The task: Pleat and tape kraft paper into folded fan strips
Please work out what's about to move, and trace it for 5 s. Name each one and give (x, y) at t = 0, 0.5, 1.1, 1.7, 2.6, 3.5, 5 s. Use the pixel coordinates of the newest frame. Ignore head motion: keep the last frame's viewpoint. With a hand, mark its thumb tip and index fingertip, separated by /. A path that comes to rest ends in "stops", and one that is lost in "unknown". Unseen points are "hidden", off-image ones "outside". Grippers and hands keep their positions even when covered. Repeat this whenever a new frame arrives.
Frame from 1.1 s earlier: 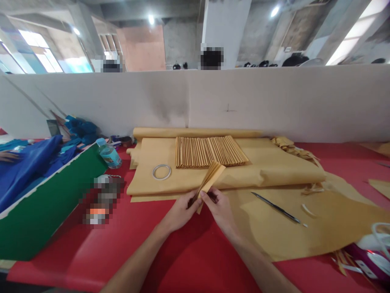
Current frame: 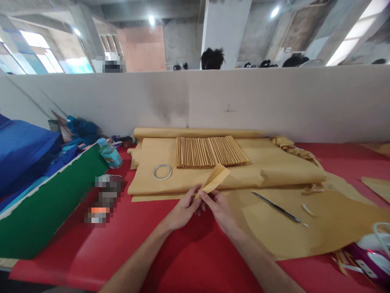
pleated kraft paper fan strip: (211, 183) (211, 183) (211, 183) (212, 183) (208, 185) (205, 188) (200, 196)
left hand: (202, 198)/(204, 186) (203, 195)/(205, 203) (204, 197)/(205, 202) (205, 198)/(207, 202) (201, 197)/(203, 198) (196, 195)/(200, 192) (196, 201)/(201, 201)

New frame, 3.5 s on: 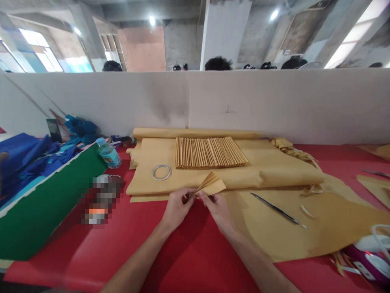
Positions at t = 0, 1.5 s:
pleated kraft paper fan strip: (204, 189) (200, 197)
left hand: (195, 195)/(199, 192) (195, 202)/(201, 202)

